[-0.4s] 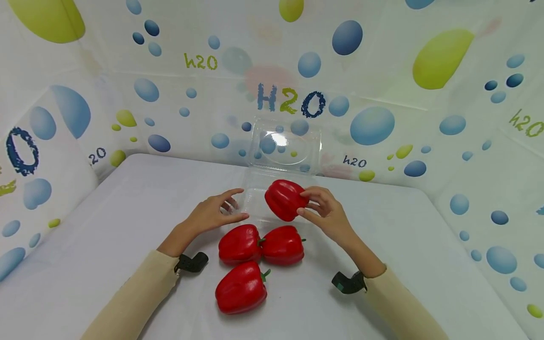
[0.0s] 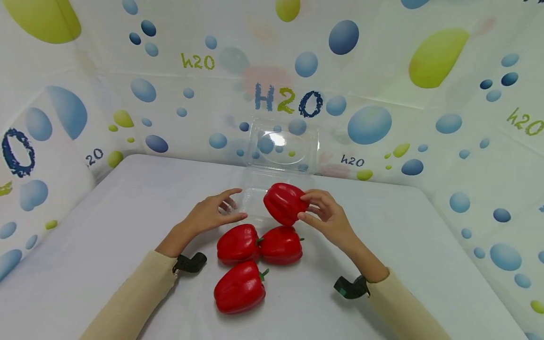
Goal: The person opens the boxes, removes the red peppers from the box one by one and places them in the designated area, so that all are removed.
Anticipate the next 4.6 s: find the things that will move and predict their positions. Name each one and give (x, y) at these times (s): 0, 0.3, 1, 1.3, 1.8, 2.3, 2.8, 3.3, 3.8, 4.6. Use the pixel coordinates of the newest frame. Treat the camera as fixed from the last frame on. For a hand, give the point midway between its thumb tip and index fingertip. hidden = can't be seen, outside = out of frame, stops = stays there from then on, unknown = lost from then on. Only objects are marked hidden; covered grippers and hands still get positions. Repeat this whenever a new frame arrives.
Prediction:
red bell pepper: (285, 203) (286, 208) (290, 221) (291, 228) (294, 242) (291, 263) (286, 279) (288, 282) (291, 283) (287, 290)
right hand: (294, 206) (296, 211) (303, 225) (304, 231) (308, 245) (305, 266) (299, 281) (303, 284) (304, 283) (299, 290)

